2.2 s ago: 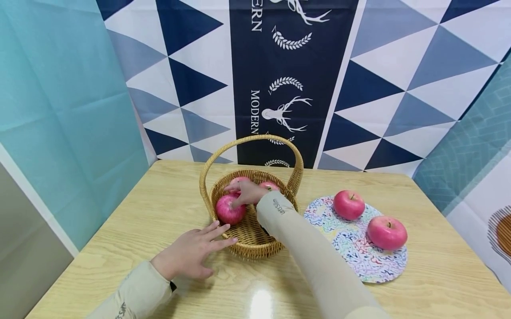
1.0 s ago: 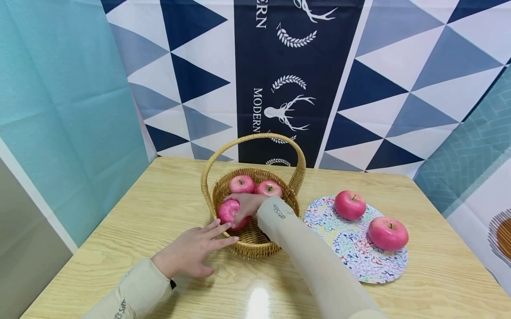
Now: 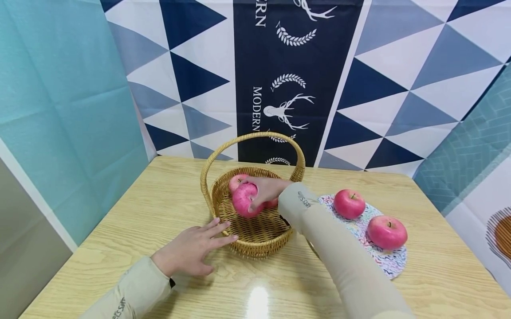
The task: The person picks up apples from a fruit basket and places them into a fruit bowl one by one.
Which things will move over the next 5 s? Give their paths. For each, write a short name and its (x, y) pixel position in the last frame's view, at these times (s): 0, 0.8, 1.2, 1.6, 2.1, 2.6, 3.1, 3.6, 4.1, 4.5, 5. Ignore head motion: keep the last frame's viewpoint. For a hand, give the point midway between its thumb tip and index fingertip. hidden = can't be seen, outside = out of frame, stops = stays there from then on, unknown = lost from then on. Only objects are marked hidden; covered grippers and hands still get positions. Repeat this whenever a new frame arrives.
pinkish-red apple: (248, 200) (254, 201) (260, 202) (271, 200) (280, 201) (298, 199) (315, 204) (325, 207) (325, 212) stops
right hand: (252, 197) (259, 202) (266, 204) (276, 201) (285, 201) (303, 200) (321, 205) (331, 208) (329, 213) (327, 215) (329, 211)

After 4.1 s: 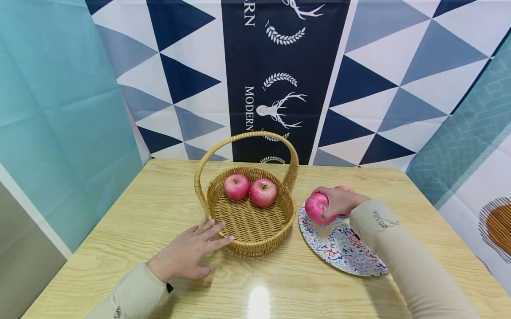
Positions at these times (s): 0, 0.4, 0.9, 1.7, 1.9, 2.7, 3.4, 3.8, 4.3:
right hand: (324, 209) (322, 212) (324, 208) (328, 206) (327, 205) (321, 196) (304, 196) (285, 187) (265, 167)

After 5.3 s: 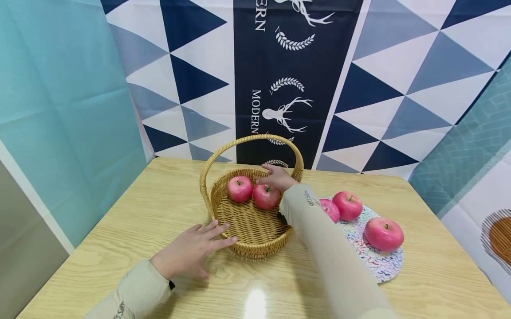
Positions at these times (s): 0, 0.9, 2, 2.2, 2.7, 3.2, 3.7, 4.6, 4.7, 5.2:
pinkish-red apple: (267, 196) (263, 197) (262, 199) (262, 199) (262, 190) (261, 188) (264, 193) (273, 205) (278, 205) (294, 204)
right hand: (267, 173) (269, 196) (267, 202) (267, 201) (267, 192) (266, 190) (269, 193) (279, 205) (284, 206) (301, 206)

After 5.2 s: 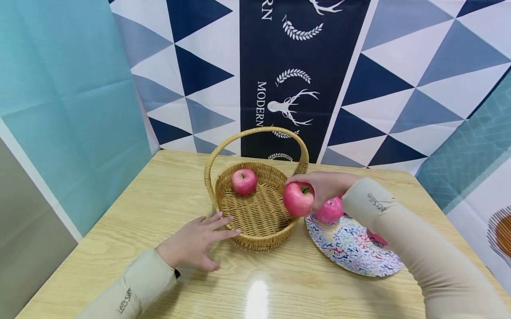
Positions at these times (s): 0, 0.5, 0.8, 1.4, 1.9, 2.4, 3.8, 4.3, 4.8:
pinkish-red apple: (299, 198) (323, 203) (337, 206) (367, 213) (358, 220) (350, 225) (352, 231) stops
right hand: (306, 200) (332, 203) (345, 208) (375, 217) (369, 224) (360, 230) (360, 215) (347, 208) (332, 207)

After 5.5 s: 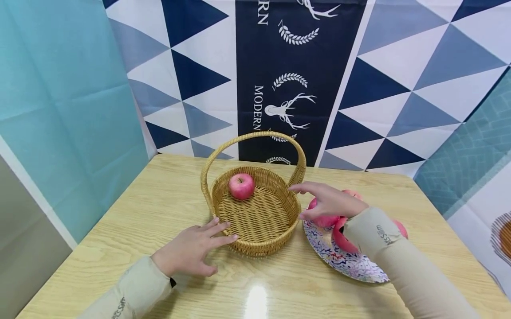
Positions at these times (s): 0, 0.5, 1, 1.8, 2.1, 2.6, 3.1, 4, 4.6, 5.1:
pinkish-red apple: (242, 186) (242, 186) (242, 186) (242, 186) (242, 186) (242, 186) (240, 185) (241, 185) (240, 179) (242, 173)
right hand: (303, 202) (287, 195) (268, 179) (252, 161) (251, 168) (254, 174) (250, 181) (249, 185) (249, 178) (251, 173)

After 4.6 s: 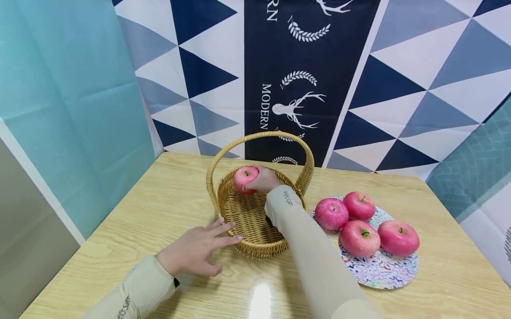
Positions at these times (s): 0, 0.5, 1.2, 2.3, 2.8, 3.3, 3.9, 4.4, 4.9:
pinkish-red apple: (247, 180) (249, 174) (258, 172) (275, 185) (291, 190) (315, 197) (355, 216) (388, 234) (398, 258)
right hand: (255, 178) (258, 174) (266, 173) (283, 183) (300, 189) (325, 194) (362, 215) (394, 232) (407, 256)

